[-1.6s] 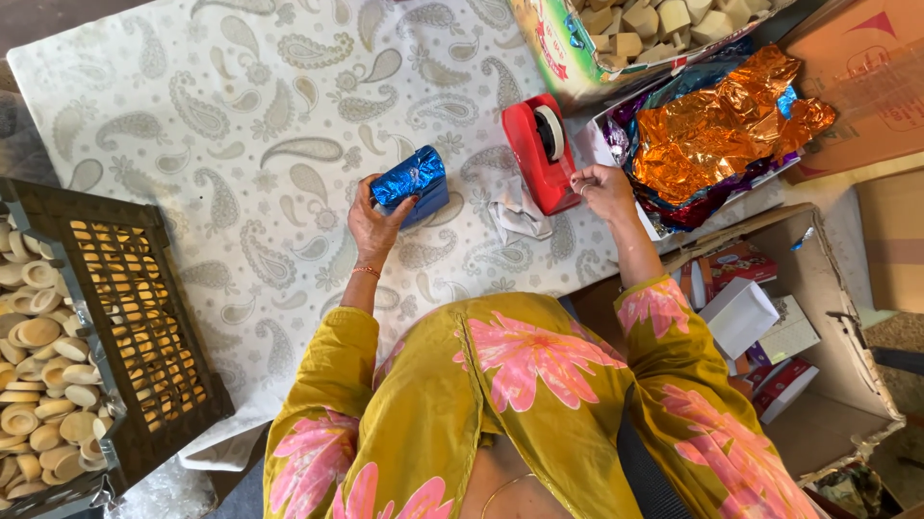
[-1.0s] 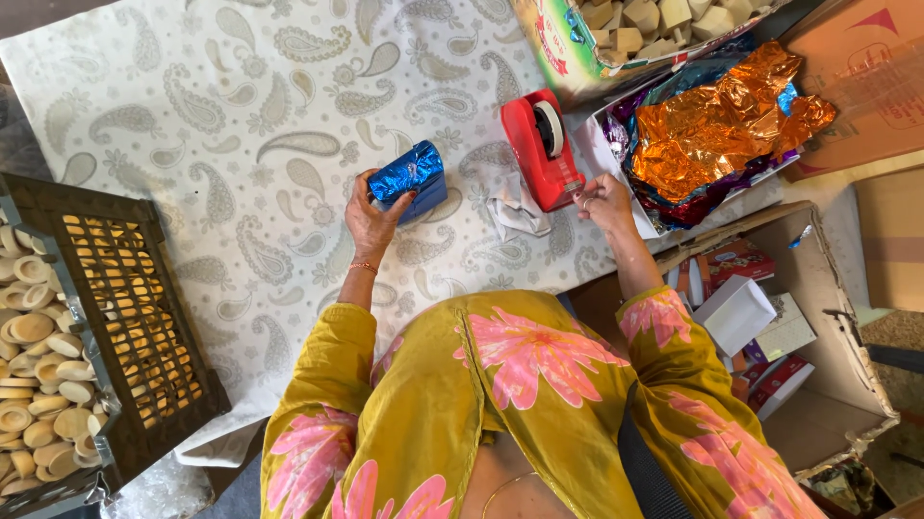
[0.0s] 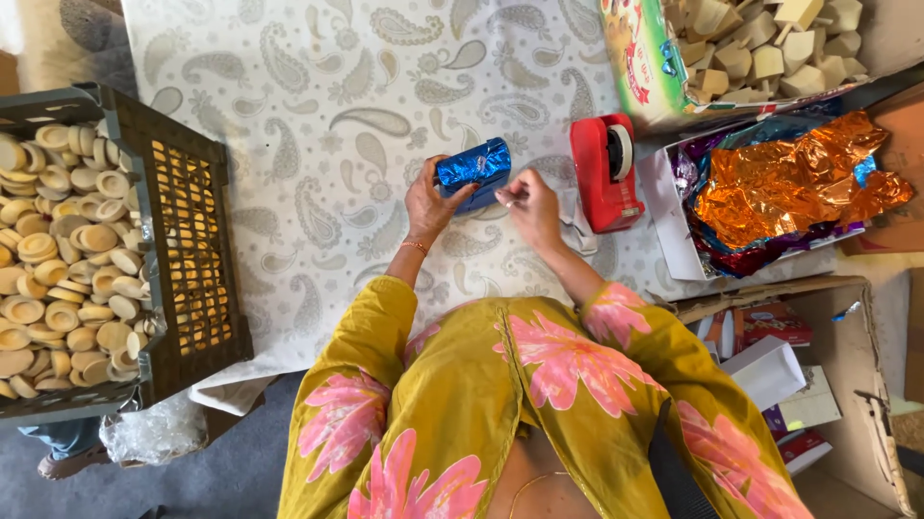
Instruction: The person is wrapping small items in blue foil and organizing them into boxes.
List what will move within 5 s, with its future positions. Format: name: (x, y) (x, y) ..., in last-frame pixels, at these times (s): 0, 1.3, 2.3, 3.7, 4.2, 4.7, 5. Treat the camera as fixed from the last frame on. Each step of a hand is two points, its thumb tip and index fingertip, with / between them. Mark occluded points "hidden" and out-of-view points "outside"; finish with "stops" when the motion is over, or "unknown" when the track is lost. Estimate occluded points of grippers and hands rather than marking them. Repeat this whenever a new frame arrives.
blue foil-wrapped box: (475, 173) (473, 172) (503, 218) (495, 203) stops
left hand: (476, 187)/(446, 159) (473, 186)/(446, 160) (464, 221)/(435, 191) (482, 199)/(483, 188) (474, 190)/(465, 176) stops
right hand: (498, 194)/(515, 190) (510, 185)/(514, 192) (528, 230)/(531, 217) (498, 222)/(507, 179) (487, 222)/(499, 180) (486, 220)/(486, 186) (488, 227)/(490, 186)

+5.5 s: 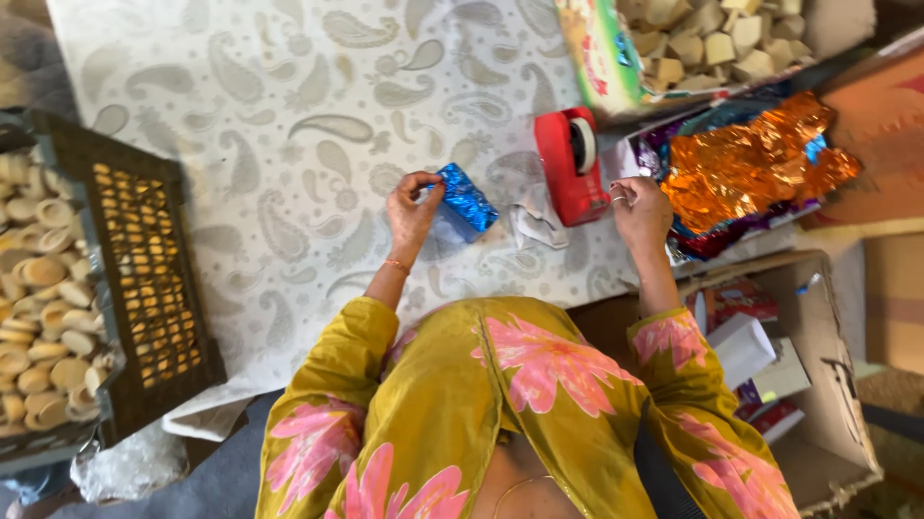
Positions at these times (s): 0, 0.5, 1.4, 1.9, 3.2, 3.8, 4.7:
blue foil-wrapped box: (463, 202) (466, 200) (468, 198) (469, 199) (472, 205) (472, 196) (461, 171)
left hand: (440, 185)/(437, 179) (444, 183)/(440, 178) (445, 181)/(441, 177) (445, 182)/(441, 177) (446, 182)/(444, 174) (448, 180)/(447, 174) (409, 207)/(407, 192)
right hand: (613, 184)/(617, 182) (601, 194)/(606, 191) (606, 207)/(610, 199) (604, 209)/(614, 207) (462, 178)/(459, 159) (490, 166)/(486, 157) (499, 174)/(497, 158)

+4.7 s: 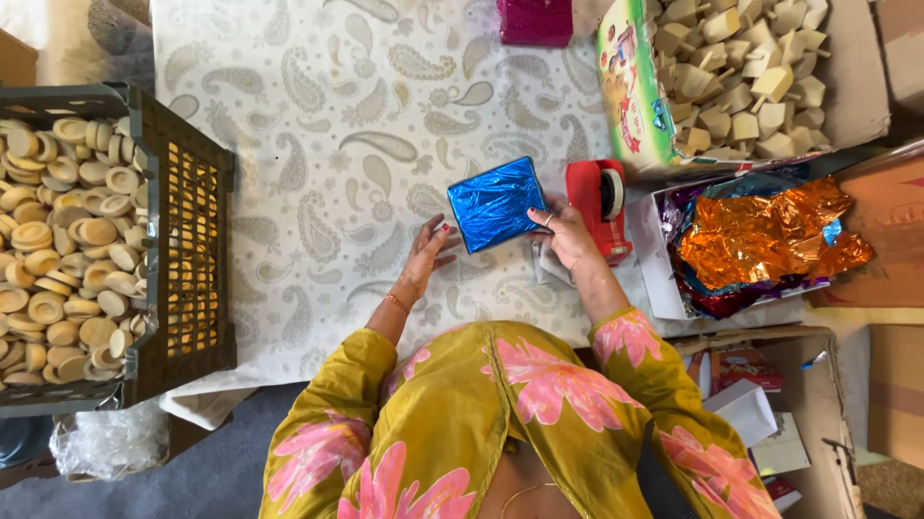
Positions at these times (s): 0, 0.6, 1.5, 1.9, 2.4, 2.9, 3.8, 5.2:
blue foil-wrapped box: (497, 205) (488, 194) (475, 106) (453, 31) (460, 18) (471, 15) (485, 10) (495, 2)
magenta foil-wrapped box: (534, 20) (534, 20) (534, 20) (534, 20) (534, 20) (534, 20) (565, 8) (575, 5)
left hand: (444, 229)/(442, 216) (466, 223)/(455, 196) (411, 197)/(391, 169) (414, 189)/(395, 161) stops
right hand: (533, 211)/(532, 197) (523, 188)/(518, 186) (504, 101)/(501, 107) (475, 18)/(476, 29) (456, 28)/(477, 2) (451, 48)/(451, 3) (510, 49)/outside (467, 45)/outside

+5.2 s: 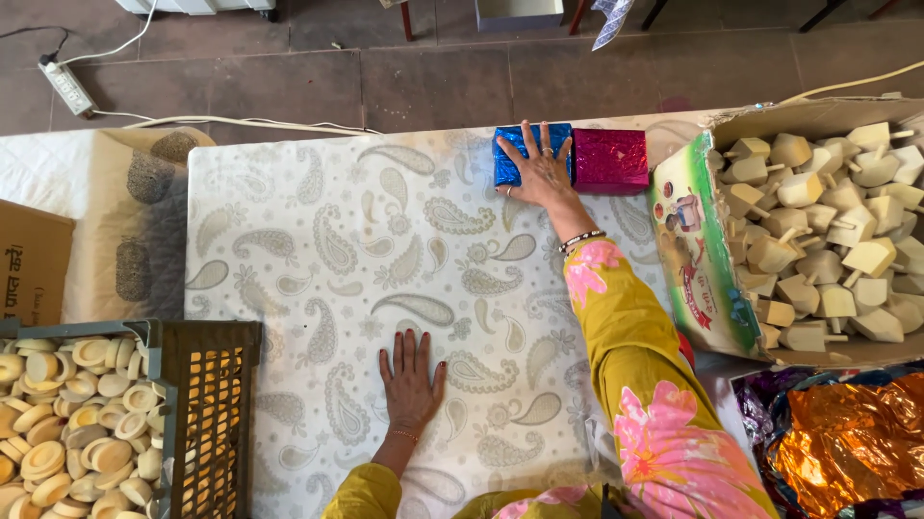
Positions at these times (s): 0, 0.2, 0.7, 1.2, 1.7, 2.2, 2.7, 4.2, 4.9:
white cloth: (601, 437) (601, 437) (601, 437) (601, 437) (601, 437) (610, 408) (674, 373) (536, 427) (514, 386)
left hand: (441, 364)/(423, 333) (441, 361)/(424, 330) (443, 349)/(424, 320) (459, 375)/(448, 339) (452, 389)/(447, 355) (524, 423)/(512, 387) (598, 397)/(633, 405) (519, 397)/(522, 375) (503, 400)/(509, 379)
right hand: (499, 195)/(498, 140) (478, 220)/(500, 164) (508, 459)/(506, 411) (548, 457)/(555, 417) (583, 426)/(581, 415) (598, 409)/(609, 401) (661, 373)/(657, 368) (523, 416)/(517, 385) (510, 362)/(494, 363)

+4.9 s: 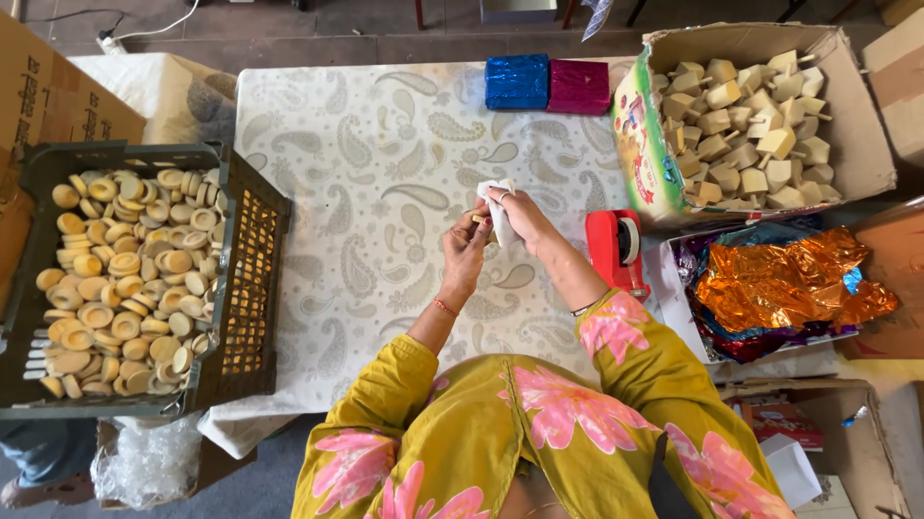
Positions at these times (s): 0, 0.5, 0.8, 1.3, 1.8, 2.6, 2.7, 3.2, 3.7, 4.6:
white cloth: (495, 202) (510, 198) (515, 194) (504, 212) (519, 203) (532, 201) (536, 197) (528, 197) (528, 210) (553, 199)
wooden spinning top: (479, 219) (490, 219) (503, 216) (501, 220) (500, 225) (509, 224) (509, 227) (517, 230) (503, 240) (516, 233)
left hand: (487, 220)/(492, 205) (489, 222)/(497, 216) (497, 224)/(504, 221) (498, 236)/(513, 231) (499, 236)/(503, 224) (500, 234)/(511, 255) (501, 236)/(510, 253) (506, 242)/(511, 251) (500, 249)/(496, 251) (512, 248)/(518, 259)
right hand: (493, 188)/(481, 200) (498, 204)/(504, 193) (506, 188)/(510, 192) (497, 218)/(502, 202) (517, 200)/(515, 202) (519, 201)/(521, 204) (521, 200)/(521, 201) (526, 184)/(515, 200) (497, 212)/(503, 226) (542, 185)/(528, 211)

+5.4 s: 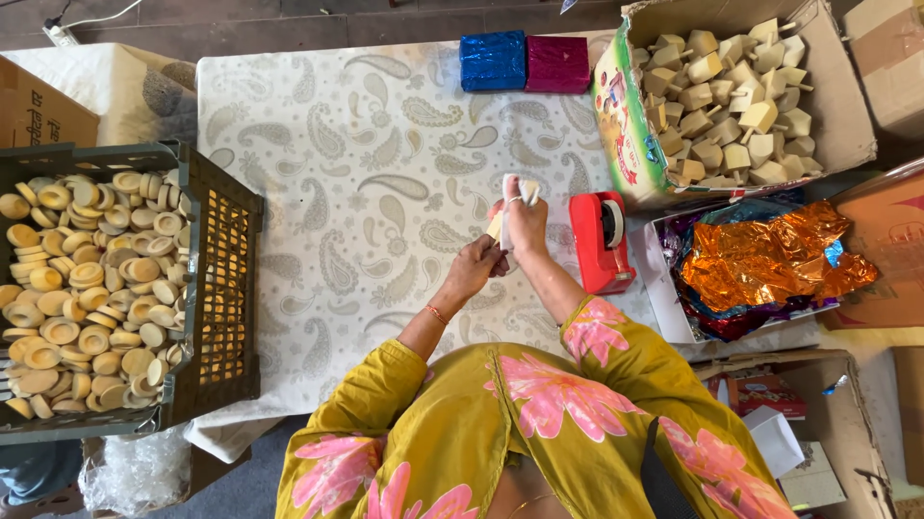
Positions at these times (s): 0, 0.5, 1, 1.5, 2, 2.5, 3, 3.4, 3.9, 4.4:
white cloth: (514, 200) (511, 205) (511, 202) (529, 190) (514, 194) (507, 201) (577, 177) (701, 155) (685, 165) (680, 163)
wooden spinning top: (494, 228) (492, 230) (486, 221) (507, 232) (498, 233) (485, 217) (522, 249) (477, 264) stops
left hand: (498, 247)/(501, 258) (493, 248)/(500, 258) (486, 243)/(486, 244) (494, 247)/(498, 250) (493, 247)/(496, 252) (492, 243)/(498, 253) (510, 263)/(514, 271) (472, 276)/(473, 285) (469, 283)/(468, 281) (441, 291)/(438, 287)
right hand: (513, 176)/(503, 202) (504, 187)/(495, 204) (507, 193)/(503, 197) (535, 173)/(516, 190) (511, 181)/(501, 199) (513, 193)/(495, 194) (578, 156)/(567, 171) (696, 167)/(710, 162) (701, 173)/(704, 173) (693, 170)/(695, 168)

